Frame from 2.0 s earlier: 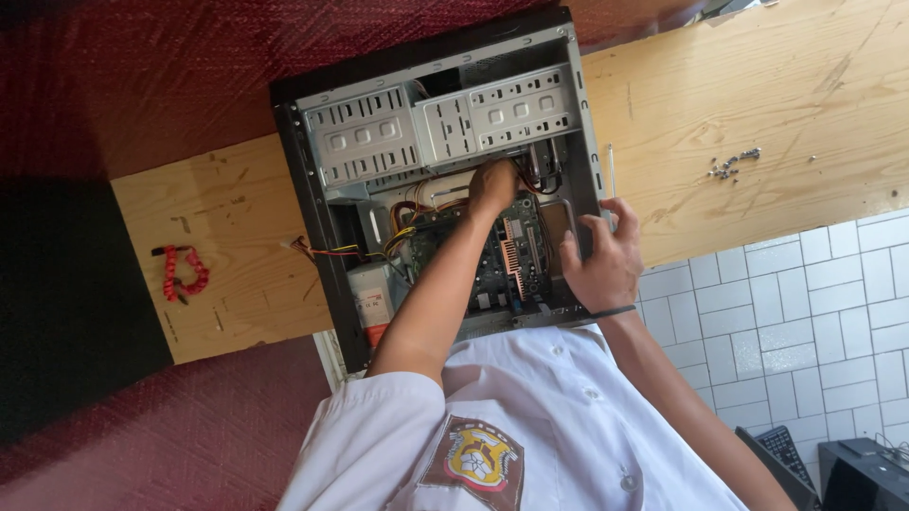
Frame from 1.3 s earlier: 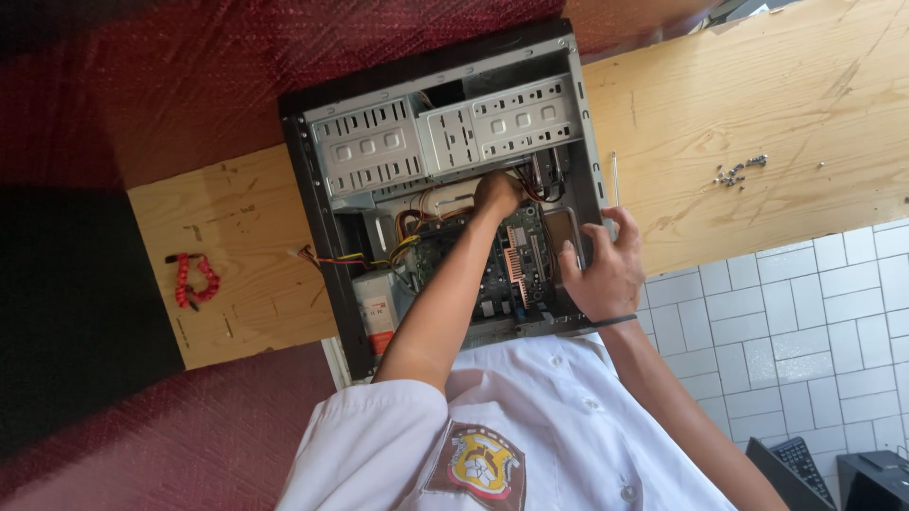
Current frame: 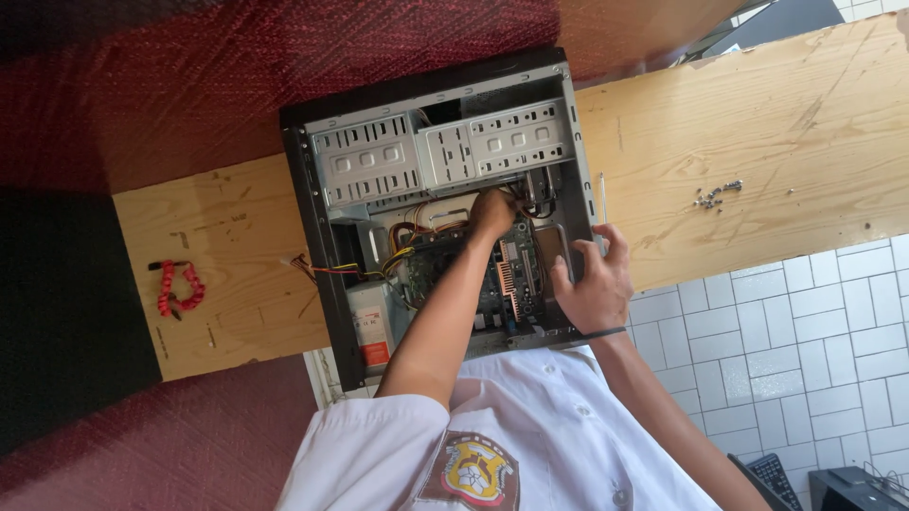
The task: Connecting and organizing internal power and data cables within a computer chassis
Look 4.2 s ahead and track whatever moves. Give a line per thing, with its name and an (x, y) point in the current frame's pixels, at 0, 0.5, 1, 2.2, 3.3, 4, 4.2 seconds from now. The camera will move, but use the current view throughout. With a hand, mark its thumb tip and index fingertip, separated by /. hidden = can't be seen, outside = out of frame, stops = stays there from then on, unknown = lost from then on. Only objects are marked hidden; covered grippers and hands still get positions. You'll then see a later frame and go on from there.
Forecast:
left hand: (520, 207)/(519, 207) (520, 207)/(524, 207) (530, 217)/(525, 209) (533, 213)/(528, 206) (525, 206)/(527, 205) (460, 236)/(465, 229) (411, 261)/(418, 248)

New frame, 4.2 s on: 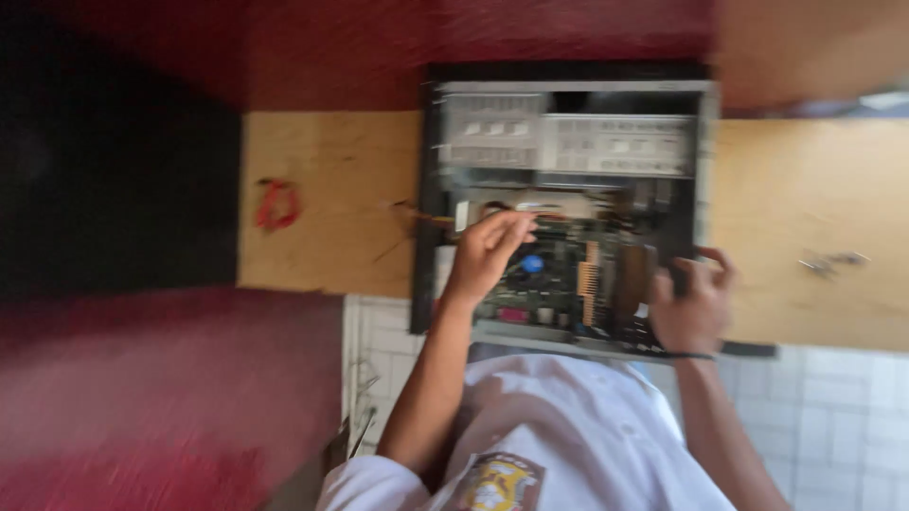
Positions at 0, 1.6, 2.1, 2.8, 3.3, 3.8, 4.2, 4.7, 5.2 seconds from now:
red coiled SATA cable: (291, 206) (322, 204) (323, 212) (692, 380) (825, 417) (610, 474) (620, 427) (630, 374) (640, 323)
screwdriver with black and red handle: (712, 244) (712, 244) (712, 244) (788, 354) (759, 491) (560, 468) (534, 382) (564, 293) (624, 298)
left hand: (528, 224)/(534, 215) (327, 211)/(323, 215) (322, 222)/(328, 222) (607, 343)/(597, 311) (743, 381)/(738, 394) (559, 391)/(563, 434) (503, 329)/(519, 355) (548, 275)/(553, 269) (597, 276)/(590, 271)
right hand: (664, 275)/(677, 267) (658, 287)/(669, 275) (711, 255)/(718, 258) (759, 335)/(739, 337) (700, 421)/(691, 416) (614, 387)/(586, 420) (600, 378)/(567, 368) (576, 303)/(570, 302) (592, 277)/(590, 289)

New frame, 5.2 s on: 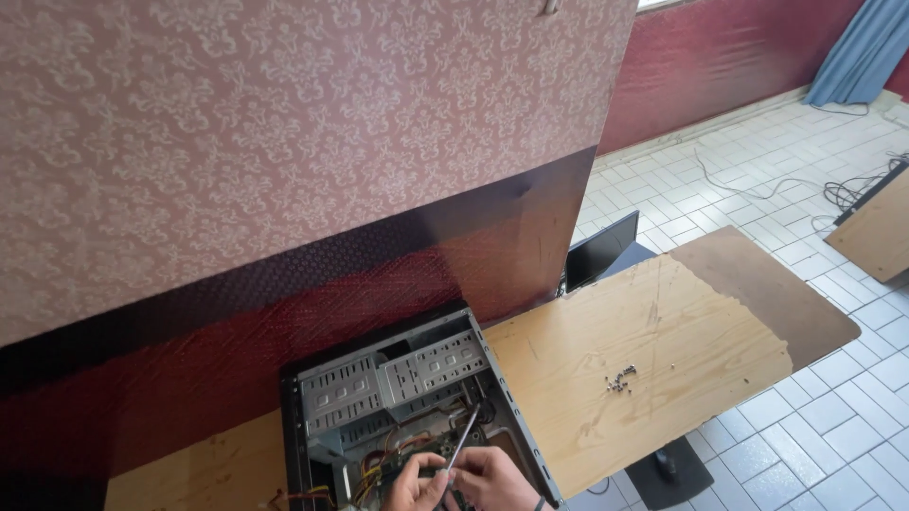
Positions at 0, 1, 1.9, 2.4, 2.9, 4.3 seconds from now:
red coiled SATA cable: (457, 478) (424, 451) (448, 460) (439, 473) (425, 459) (438, 501)
screwdriver with black and red handle: (450, 468) (418, 451) hidden hidden hidden (396, 463)
left hand: (446, 466)/(448, 467) (421, 455)/(421, 437) (428, 470)/(433, 467) unknown
right hand: (443, 470)/(447, 480) (422, 456)/(413, 430) (455, 446)/(447, 443) (439, 441)/(439, 445) (438, 441)/(434, 443) (422, 484)/(404, 478)

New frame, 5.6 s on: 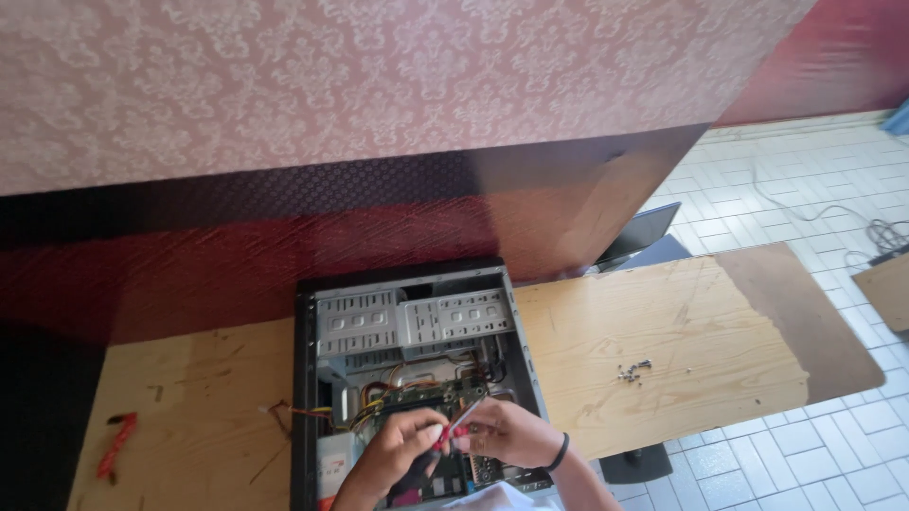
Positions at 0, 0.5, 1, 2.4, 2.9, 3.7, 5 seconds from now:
red coiled SATA cable: (454, 433) (470, 427) (504, 418) (465, 452) (488, 449) (443, 413) (472, 452)
screwdriver with black and red handle: (445, 434) (430, 384) (450, 391) (422, 409) (444, 406) (457, 462) (450, 430)
left hand: (442, 431)/(452, 444) (437, 388)/(435, 354) (453, 400)/(454, 386) (424, 411)/(428, 388) (444, 417)/(449, 399) (465, 467)/(450, 480) (456, 436)/(459, 450)
right hand: (456, 443)/(447, 443) (470, 417)/(455, 425) (498, 397)/(460, 389) (438, 425)/(446, 454) (466, 406)/(455, 431) (478, 434)/(457, 421) (474, 423)/(454, 424)

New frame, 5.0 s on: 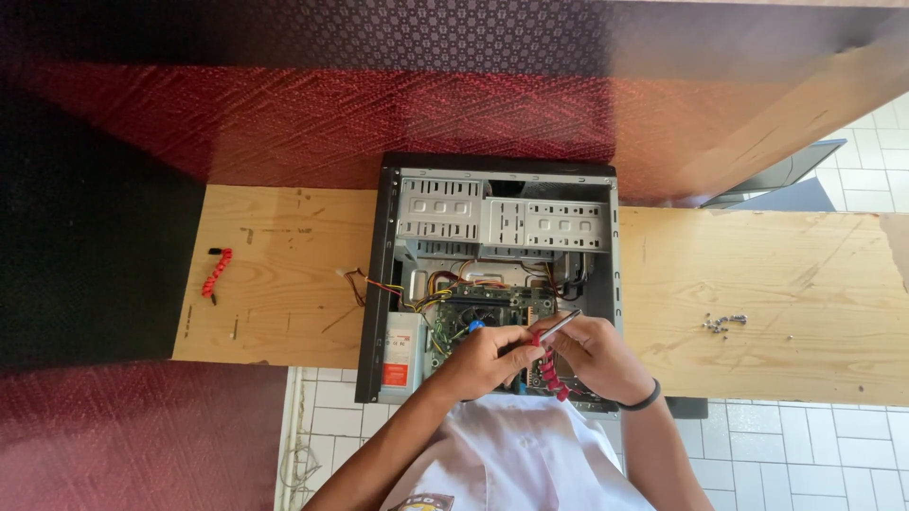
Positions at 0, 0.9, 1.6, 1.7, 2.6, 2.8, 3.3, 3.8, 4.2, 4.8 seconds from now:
red coiled SATA cable: (548, 368) (540, 378) (558, 364) (565, 366) (559, 304) (581, 299) (543, 351) (556, 365) (584, 298) (491, 332)
screwdriver with black and red handle: (531, 342) (525, 339) (519, 310) (519, 311) (487, 284) (497, 311) (530, 352) (504, 299) (515, 313) (516, 372)
left hand: (537, 350)/(536, 363) (524, 337)/(523, 331) (530, 313)/(521, 305) (531, 311)/(535, 298) (494, 286)/(500, 273) (507, 311)/(516, 300) (544, 355)/(554, 356) (517, 293)/(523, 263) (521, 312)/(532, 289) (542, 352)/(555, 372)
right hand: (553, 339)/(532, 336) (531, 349)/(517, 332) (540, 296)/(541, 324) (544, 296)/(546, 325) (600, 322)/(579, 292) (608, 304)/(593, 282) (560, 321)/(548, 275) (547, 332)/(530, 334) (563, 351)/(542, 301) (574, 349)/(546, 335)

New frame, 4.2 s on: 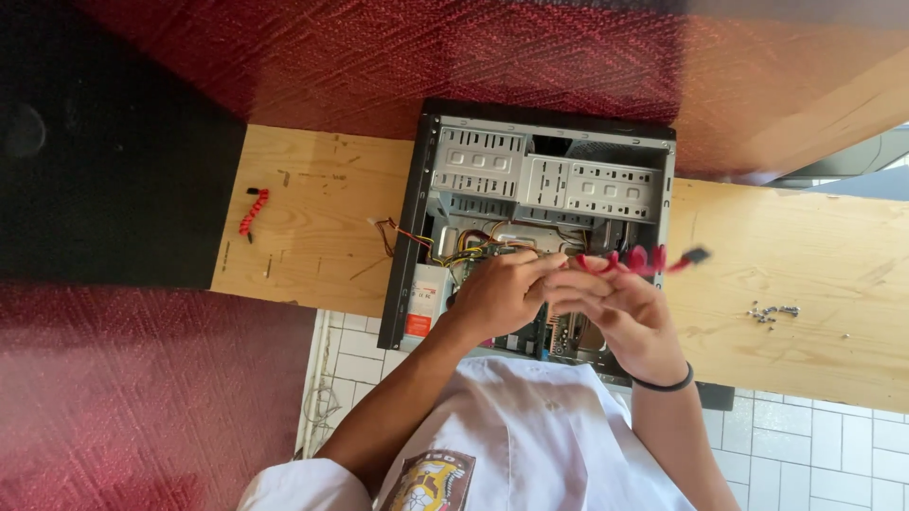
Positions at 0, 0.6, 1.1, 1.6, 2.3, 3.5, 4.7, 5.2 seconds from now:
red coiled SATA cable: (625, 263) (521, 289) (553, 299) (599, 313) (629, 335) (593, 318) (587, 292) (594, 308)
screwdriver with black and red handle: (547, 273) (541, 333) (551, 349) (555, 335) (571, 341) (554, 328) (551, 303) (565, 331)
left hand: (554, 272)/(568, 249) (572, 315)/(583, 337) (578, 331)/(594, 366) (575, 339)/(592, 323) (579, 342)/(618, 326) (575, 336)/(565, 341) (576, 304)/(560, 296) (561, 338)/(573, 317)
right hand: (595, 314)/(579, 261) (609, 312)/(580, 296) (583, 342)/(565, 331) (611, 291)/(605, 300) (661, 326)/(651, 333) (623, 305)/(622, 307) (611, 277)/(618, 309) (607, 289)/(607, 306)

